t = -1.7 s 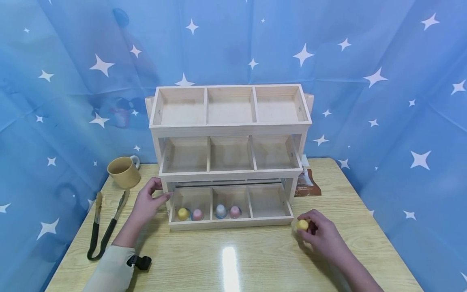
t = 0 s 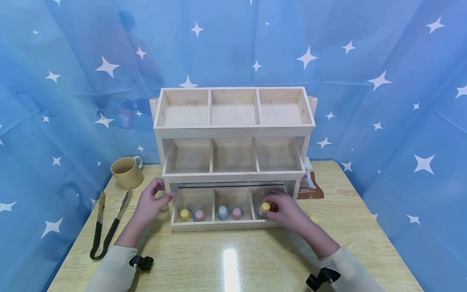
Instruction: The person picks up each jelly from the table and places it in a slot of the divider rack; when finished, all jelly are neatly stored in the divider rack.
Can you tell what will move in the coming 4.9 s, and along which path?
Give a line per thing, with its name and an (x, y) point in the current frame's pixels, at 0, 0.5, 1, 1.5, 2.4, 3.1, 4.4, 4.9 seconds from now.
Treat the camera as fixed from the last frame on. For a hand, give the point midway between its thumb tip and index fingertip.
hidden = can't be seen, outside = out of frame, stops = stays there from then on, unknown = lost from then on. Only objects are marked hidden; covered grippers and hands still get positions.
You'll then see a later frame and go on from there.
yellow jelly cup: (314, 220) (314, 220) (314, 220) (314, 220) (314, 220) (311, 221) (295, 208) (280, 206)
right hand: (267, 210) (266, 210) (265, 211) (270, 207) (315, 217) (316, 223) (299, 209) (286, 207)

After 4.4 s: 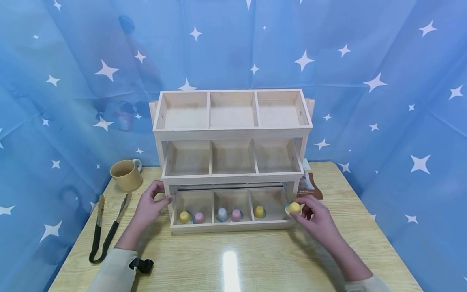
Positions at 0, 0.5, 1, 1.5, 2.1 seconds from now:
yellow jelly cup: (294, 208) (280, 207) (273, 208) (273, 209) (272, 212)
right hand: (298, 210) (285, 208) (279, 208) stops

